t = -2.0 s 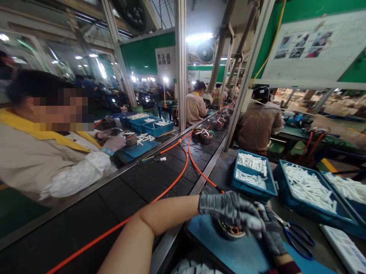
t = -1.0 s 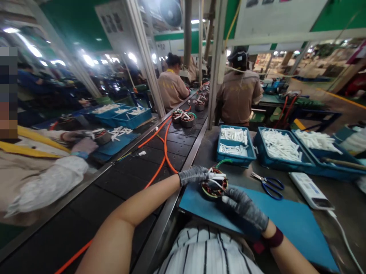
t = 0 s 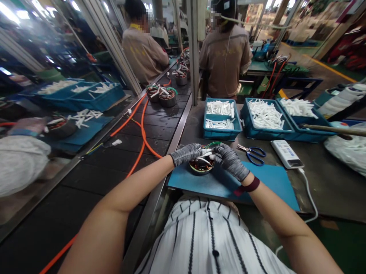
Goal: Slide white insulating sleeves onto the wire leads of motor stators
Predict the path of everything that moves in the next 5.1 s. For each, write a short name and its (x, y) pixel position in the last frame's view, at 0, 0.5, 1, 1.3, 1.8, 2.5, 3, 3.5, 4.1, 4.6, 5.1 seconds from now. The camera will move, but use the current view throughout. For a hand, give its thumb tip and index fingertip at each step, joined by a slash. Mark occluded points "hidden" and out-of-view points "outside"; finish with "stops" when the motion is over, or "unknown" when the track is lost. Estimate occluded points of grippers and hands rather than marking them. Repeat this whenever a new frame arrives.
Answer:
left hand: (207, 152)/(203, 155) (209, 151)/(203, 154) (210, 151)/(204, 156) (208, 150)/(204, 152) (205, 157)/(204, 151) (209, 171)/(202, 158) unknown
right hand: (210, 155)/(209, 153) (214, 154)/(212, 151) (215, 154)/(217, 158) (220, 154)/(217, 149) (211, 156)/(208, 153) (203, 162)/(200, 157) (210, 159)/(207, 157) (208, 161)/(208, 158) (207, 161)/(208, 162) (217, 156)/(217, 153) (211, 150)/(212, 150)

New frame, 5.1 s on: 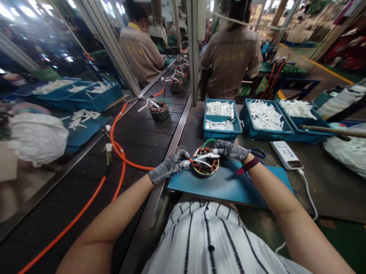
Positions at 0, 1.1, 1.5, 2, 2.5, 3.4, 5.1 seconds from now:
copper-wound motor stator with orange cable: (205, 162) (197, 156) (198, 155) (197, 157) (197, 154) stops
left hand: (191, 162)/(188, 159) (204, 165)/(209, 162) (204, 167)/(209, 163) (207, 166)/(209, 160) (207, 163)/(208, 157) (206, 162)/(208, 156) (210, 171)/(209, 155)

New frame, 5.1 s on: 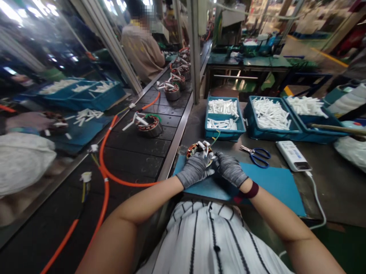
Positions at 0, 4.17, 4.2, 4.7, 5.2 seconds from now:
white insulating sleeve: (212, 158) (224, 161) (225, 160) (226, 155) (227, 154)
small bunch of white insulating sleeves: hidden hidden hidden (233, 157) (217, 175)
left hand: (212, 173)/(211, 156) (203, 165)/(212, 156) (205, 166)/(213, 156) (211, 170)/(214, 163) (211, 169)/(214, 160)

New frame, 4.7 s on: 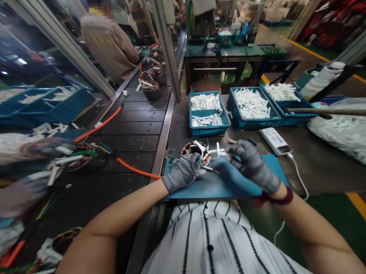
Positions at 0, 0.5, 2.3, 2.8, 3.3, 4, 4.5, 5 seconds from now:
copper-wound motor stator with orange cable: (196, 156) (195, 156) hidden hidden (34, 229) stops
small bunch of white insulating sleeves: (222, 152) (209, 173) (216, 148) (218, 117) (204, 119) (198, 145) (203, 146) (203, 147)
right hand: (226, 150)/(225, 150) (220, 173)/(214, 169) (217, 145)/(214, 150) (217, 118)/(217, 117) (200, 120)/(201, 117) (201, 145)/(197, 143) (204, 148)/(201, 146) (205, 148)/(202, 146)

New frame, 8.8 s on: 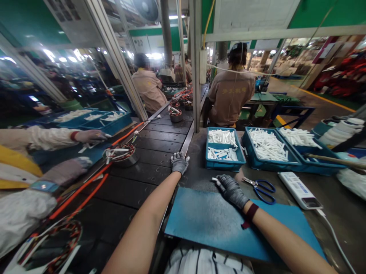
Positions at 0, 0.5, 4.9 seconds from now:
copper-wound motor stator with orange cable: (176, 114) (176, 114) (213, 196)
small bunch of white insulating sleeves: (216, 180) (216, 180) (235, 189)
right hand: (217, 182)/(215, 179) (217, 182)/(215, 179) (230, 187)/(223, 186)

